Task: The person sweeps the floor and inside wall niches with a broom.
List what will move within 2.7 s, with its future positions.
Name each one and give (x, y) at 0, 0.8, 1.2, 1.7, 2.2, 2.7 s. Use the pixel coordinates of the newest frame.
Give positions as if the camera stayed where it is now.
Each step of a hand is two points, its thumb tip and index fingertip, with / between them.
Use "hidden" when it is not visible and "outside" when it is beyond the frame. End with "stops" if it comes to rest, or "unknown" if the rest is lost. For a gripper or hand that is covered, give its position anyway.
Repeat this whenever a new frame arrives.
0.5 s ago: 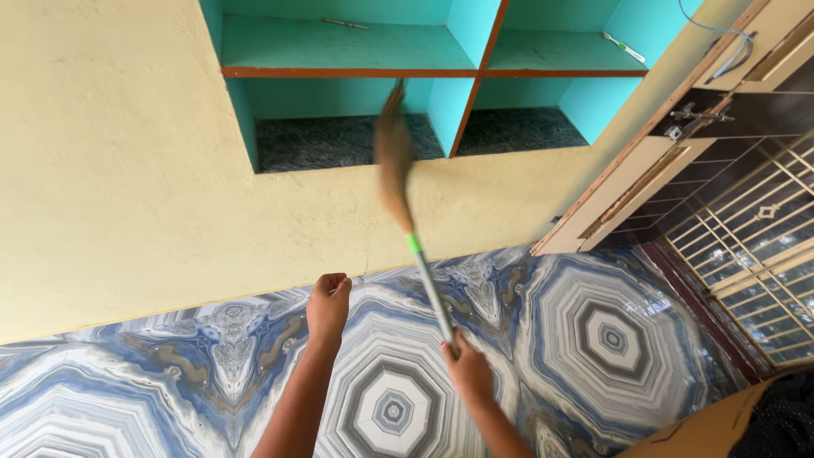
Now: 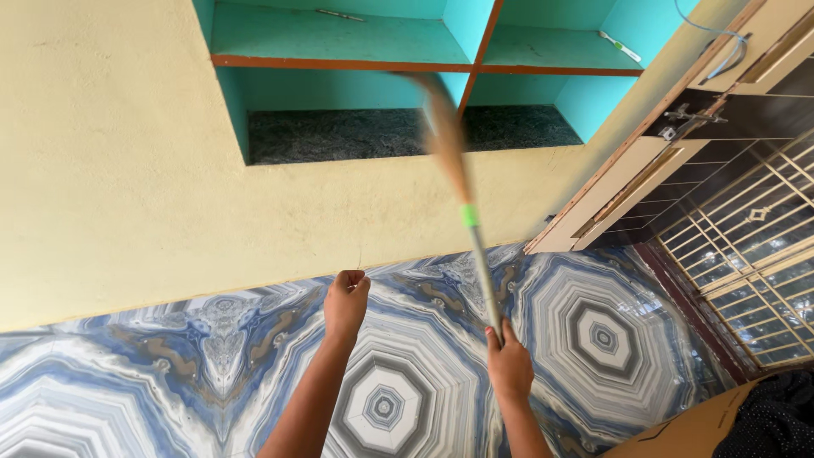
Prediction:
grass broom with green and silver handle: (471, 219) (484, 222) (367, 289) (437, 232) (422, 268) (599, 306)
left hand: (365, 279)/(360, 277) (348, 285)/(342, 280) (361, 279)/(355, 274) (326, 283)/(321, 278) (331, 284)/(327, 277) (364, 305)/(362, 296)
right hand: (488, 327)/(503, 315) (484, 333)/(490, 327) (447, 378)/(455, 356) (459, 346)/(473, 336) (473, 391)/(490, 386) (549, 434)/(558, 443)

